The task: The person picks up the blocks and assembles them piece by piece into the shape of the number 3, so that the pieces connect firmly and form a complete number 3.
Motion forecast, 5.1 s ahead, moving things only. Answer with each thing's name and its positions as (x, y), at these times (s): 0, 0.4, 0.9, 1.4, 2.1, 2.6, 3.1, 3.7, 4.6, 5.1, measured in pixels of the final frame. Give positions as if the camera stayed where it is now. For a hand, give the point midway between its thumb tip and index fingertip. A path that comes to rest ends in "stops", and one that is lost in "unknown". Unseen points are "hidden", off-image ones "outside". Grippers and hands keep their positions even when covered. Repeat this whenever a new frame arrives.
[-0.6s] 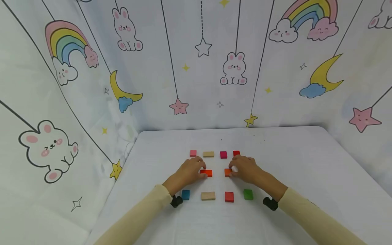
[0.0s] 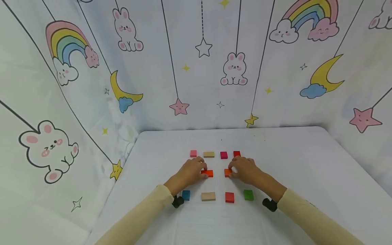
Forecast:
right hand: (230, 175) (229, 175) (228, 175) (226, 176) (225, 176) (225, 175) (234, 160) (240, 154) (242, 156) (240, 161)

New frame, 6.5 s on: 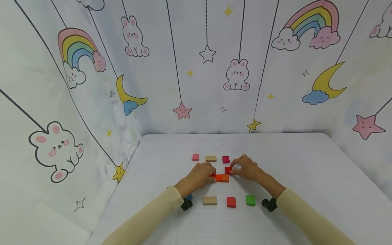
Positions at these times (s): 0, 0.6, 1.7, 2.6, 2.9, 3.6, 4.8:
right hand: (232, 172) (231, 172) (232, 165) (230, 159) (230, 159) (230, 161) (230, 163)

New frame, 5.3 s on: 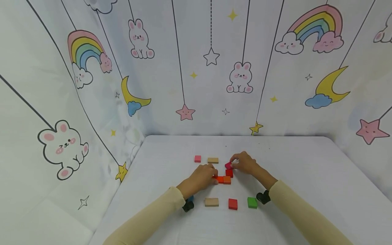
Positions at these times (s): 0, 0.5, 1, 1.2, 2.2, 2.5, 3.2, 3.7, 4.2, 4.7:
right hand: (232, 166) (232, 166) (230, 162) (226, 160) (217, 161) (218, 161) (222, 162) stops

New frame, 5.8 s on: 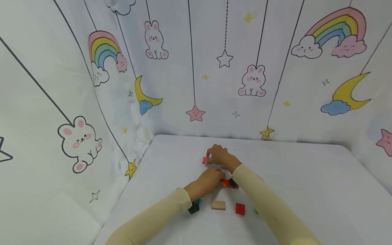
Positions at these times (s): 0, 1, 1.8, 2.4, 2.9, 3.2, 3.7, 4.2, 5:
pink square block: (206, 161) (209, 161) (215, 164) (217, 165) stops
right hand: (208, 162) (212, 164) (218, 166) (220, 167) (221, 167) (221, 167) (229, 166) (261, 189) (263, 212)

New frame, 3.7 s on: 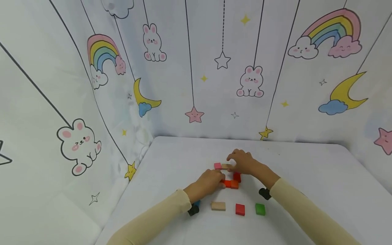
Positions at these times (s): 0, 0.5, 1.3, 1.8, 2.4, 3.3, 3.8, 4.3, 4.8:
green square block: (260, 209) (260, 209) (260, 208) (255, 202) (251, 199) (239, 192) stops
right hand: (229, 167) (261, 189) (263, 213) (257, 206) (256, 203) (245, 197) (244, 196) (245, 195) (246, 205)

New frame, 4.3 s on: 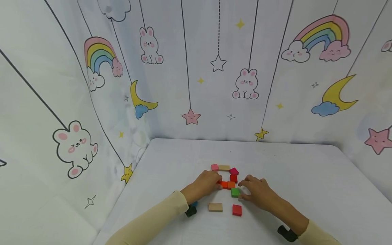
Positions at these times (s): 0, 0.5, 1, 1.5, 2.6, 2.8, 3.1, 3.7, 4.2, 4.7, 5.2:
red square block: (237, 210) (237, 210) (236, 210) (237, 208) (237, 203) (237, 202) (237, 201) (237, 201) (236, 201) hidden hidden
right hand: (241, 196) (243, 206) (242, 215) (242, 213) (242, 209) (242, 208) (241, 208) (241, 207) (232, 204) (222, 211) (222, 211)

